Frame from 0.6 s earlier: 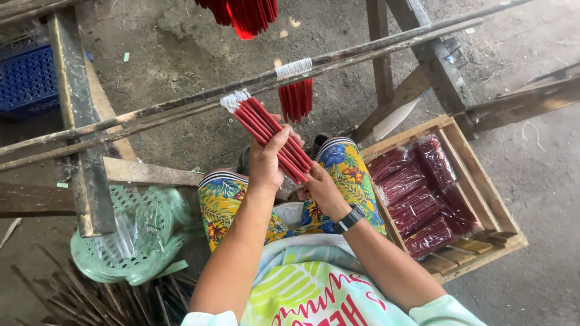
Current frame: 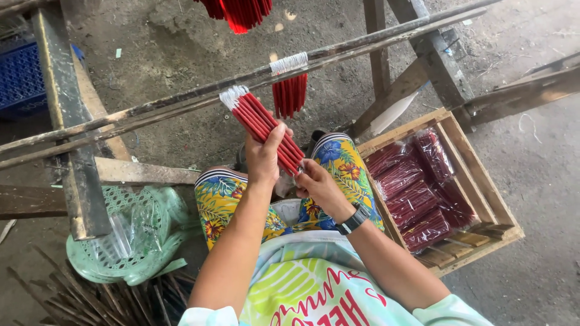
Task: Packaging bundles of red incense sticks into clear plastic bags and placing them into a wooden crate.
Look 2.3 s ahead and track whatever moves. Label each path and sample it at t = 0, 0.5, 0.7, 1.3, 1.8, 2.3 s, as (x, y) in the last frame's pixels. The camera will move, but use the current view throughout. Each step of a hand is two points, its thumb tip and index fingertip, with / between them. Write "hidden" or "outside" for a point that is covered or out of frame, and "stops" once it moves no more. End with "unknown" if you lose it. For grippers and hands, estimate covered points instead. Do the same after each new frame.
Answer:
bundle of red sticks with white tips: (264, 129) (257, 126) (257, 134) (255, 137) (253, 138) (267, 131)
left hand: (283, 125)/(270, 112) (278, 121)/(265, 110) (278, 132)/(266, 119) (279, 141)/(269, 129) stops
right hand: (294, 175)/(290, 167) (292, 173)/(288, 171) (298, 166)/(292, 166) (299, 162)/(302, 146) (289, 154)/(289, 152) (273, 174)/(275, 140)

